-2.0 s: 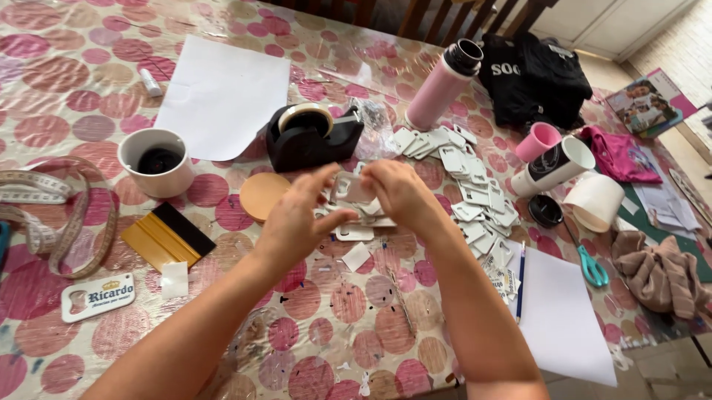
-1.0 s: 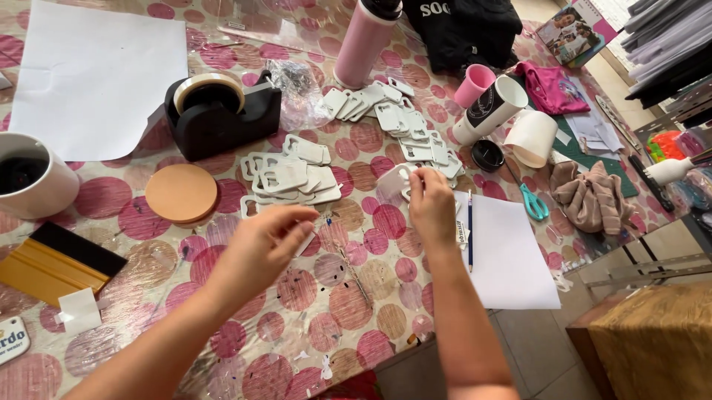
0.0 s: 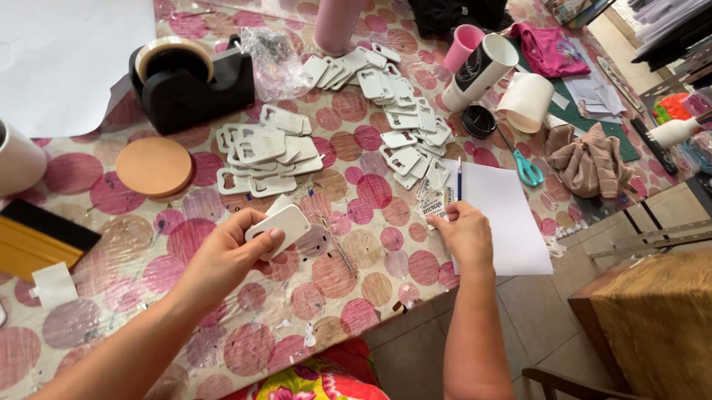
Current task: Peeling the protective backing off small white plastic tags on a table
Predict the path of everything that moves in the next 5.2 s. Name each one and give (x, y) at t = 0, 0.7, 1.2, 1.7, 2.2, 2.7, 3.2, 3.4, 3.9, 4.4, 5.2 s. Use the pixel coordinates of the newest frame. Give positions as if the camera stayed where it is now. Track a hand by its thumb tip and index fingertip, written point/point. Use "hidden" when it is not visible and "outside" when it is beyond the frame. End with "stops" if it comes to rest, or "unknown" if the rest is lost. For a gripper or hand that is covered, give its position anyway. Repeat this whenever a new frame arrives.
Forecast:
white plastic bottle-opener tag: (279, 230) (235, 228) (217, 222) (211, 250) (203, 241) (210, 220) (202, 213) (199, 216) (206, 222) (207, 224) (200, 221)
small printed paper label: (435, 211) (446, 205) (444, 175) (260, 175) (249, 188) (223, 222) (250, 184) (230, 209) (216, 223) (217, 223) (212, 219)
left hand: (278, 233)/(279, 230) (235, 239)/(237, 220) (209, 232)/(218, 221) (200, 243)/(204, 216) (184, 232)/(186, 224) (188, 226)/(201, 216) (186, 222)/(188, 206) (186, 229)/(188, 203) (197, 234)/(195, 207) (204, 235)/(199, 211) (191, 227)/(191, 209)
right hand: (429, 218)/(447, 212) (456, 202)/(459, 194) (448, 177)/(449, 175) (276, 170)/(272, 161) (263, 190)/(263, 183) (236, 216)/(234, 212) (269, 184)/(267, 175) (246, 201)/(247, 196) (229, 214)/(236, 205) (227, 217)/(238, 207) (236, 217)/(249, 201)

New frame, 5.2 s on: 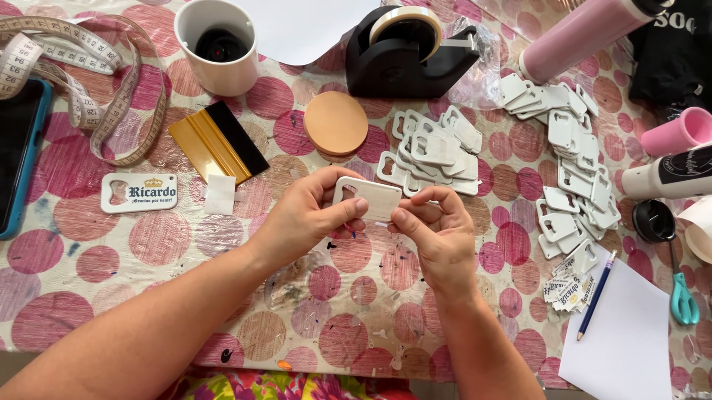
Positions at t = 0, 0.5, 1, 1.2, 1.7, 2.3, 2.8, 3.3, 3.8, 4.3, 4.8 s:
white plastic bottle-opener tag: (367, 199) (368, 199) (368, 201) (369, 201) (368, 202) (366, 198) (366, 199) (367, 199) (368, 202) (368, 202) (373, 213)
left hand: (364, 203)/(366, 184) (365, 204)/(368, 187) (364, 205)/(368, 187) (362, 201)/(368, 187) (362, 200)/(368, 189) (360, 198)/(366, 187) (360, 198)/(367, 187) (361, 199)/(367, 187) (361, 201)/(368, 189) (360, 202)/(367, 188) (363, 212)/(372, 202)

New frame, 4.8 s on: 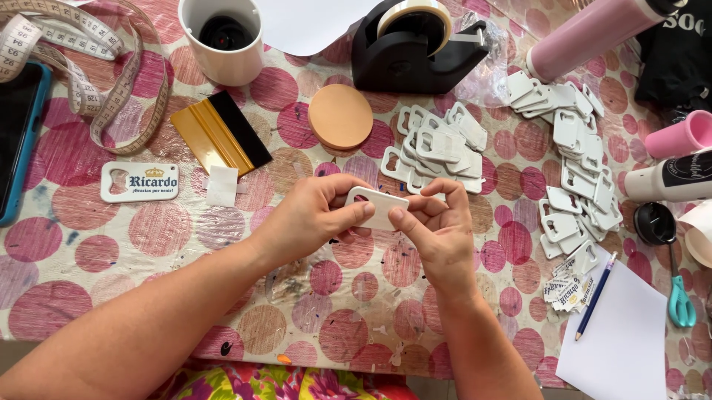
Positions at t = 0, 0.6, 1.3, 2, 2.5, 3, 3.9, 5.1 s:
left hand: (367, 208)/(376, 197) (364, 210)/(375, 198) (371, 213)/(374, 204) (368, 210)/(371, 201) (370, 208)/(372, 199) (370, 206)/(372, 198) (380, 208)/(375, 212) (445, 67)/(440, 70)
right hand: (397, 213)/(424, 192) (397, 212)/(428, 199) (399, 213)/(425, 200) (408, 209)/(424, 194) (401, 215)/(423, 199) (398, 215)/(418, 202) (405, 214)/(417, 196) (487, 48)/(491, 52)

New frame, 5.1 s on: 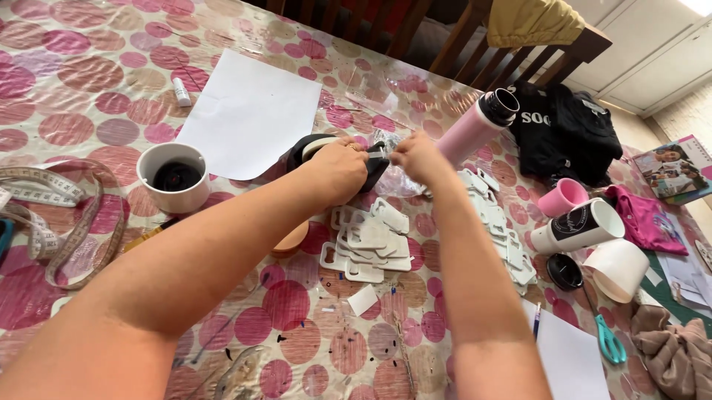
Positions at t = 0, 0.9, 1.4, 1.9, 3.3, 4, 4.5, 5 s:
white plastic bottle-opener tag: hidden (343, 244) (347, 247) (348, 252) (362, 256) (359, 301) stops
white plastic bottle-opener tag: hidden hidden hidden hidden hidden (489, 291) (391, 324) (315, 293)
small printed paper label: hidden (355, 253) (359, 255) (362, 261) (375, 264) hidden hidden hidden
short strip of clear tape: (378, 154) (363, 249) (370, 250) (371, 261) hidden hidden hidden hidden
left hand: (359, 177)/(356, 179) (357, 261)/(349, 264) (355, 269)/(350, 275) (360, 268)/(351, 276) (365, 310)/(346, 239) (386, 329)/(386, 274) (380, 341)/(384, 323) (315, 304)/(315, 299)
right hand: (389, 159)/(393, 161) (370, 266)/(374, 258) (364, 261)/(364, 259) (361, 274)/(380, 274) (378, 263)/(379, 250) (475, 306)/(499, 287) (475, 353)/(472, 328) (518, 352)/(514, 327)

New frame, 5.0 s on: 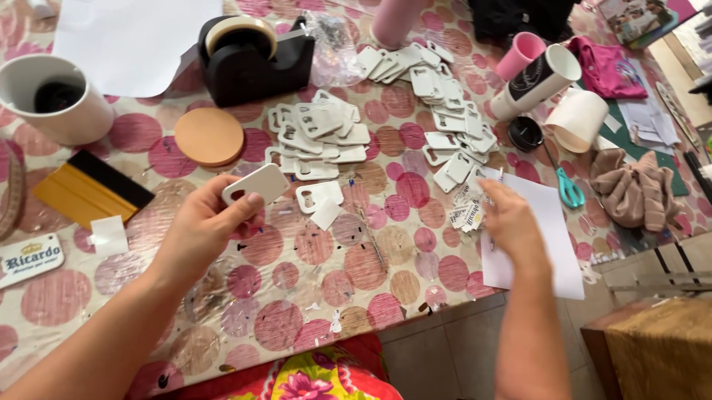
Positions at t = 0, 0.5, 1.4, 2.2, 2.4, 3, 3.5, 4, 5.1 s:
white plastic bottle-opener tag: (255, 186) (238, 187) (231, 186) (247, 194) (243, 194) (246, 196) (254, 191) (253, 196) (247, 194)
small printed paper label: (325, 214) (333, 216) (330, 135) (254, 198) (258, 193) (263, 229) (254, 202) (258, 199) (253, 194)
left hand: (256, 195)/(258, 192) (239, 198)/(240, 195) (225, 195)/(228, 174) (229, 195)/(244, 183) (228, 194)/(243, 182) (227, 190)/(242, 185) (236, 198)/(250, 186) (240, 199)/(253, 185) (241, 196)/(247, 182)
right hand: (479, 208)/(473, 188) (333, 224)/(328, 204) (337, 143)/(352, 142) (271, 197)/(283, 183) (281, 188)/(295, 171) (273, 223)/(277, 208) (272, 203)/(279, 186) (272, 195)/(280, 185) (275, 195)/(286, 183)

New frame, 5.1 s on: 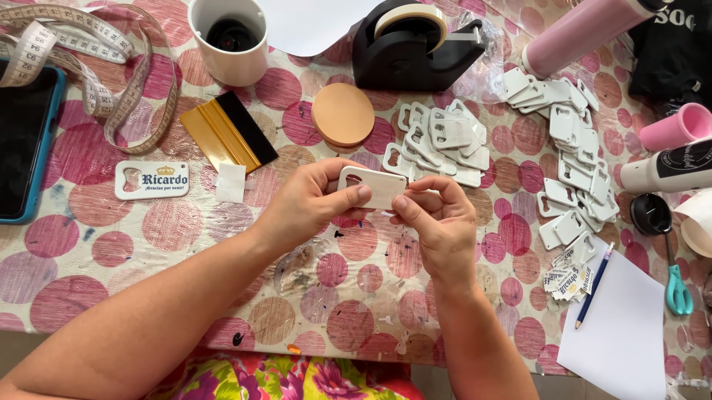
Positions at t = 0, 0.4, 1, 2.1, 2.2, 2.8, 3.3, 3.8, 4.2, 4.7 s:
left hand: (370, 190)/(376, 175) (370, 189)/(375, 175) (369, 188)/(375, 175) (367, 191)/(374, 176) (367, 191)/(375, 176) (365, 193)/(372, 178) (361, 197)/(374, 182) (358, 198)/(373, 180) (370, 202)/(374, 183) (369, 197)/(369, 179)
right hand: (398, 199)/(412, 189) (399, 200)/(412, 191) (416, 194)/(416, 185) (406, 197)/(421, 196) (407, 197)/(421, 196) (404, 198)/(418, 195) (398, 200)/(425, 194) (392, 202)/(423, 197) (394, 203)/(422, 196) (407, 199)/(417, 194)

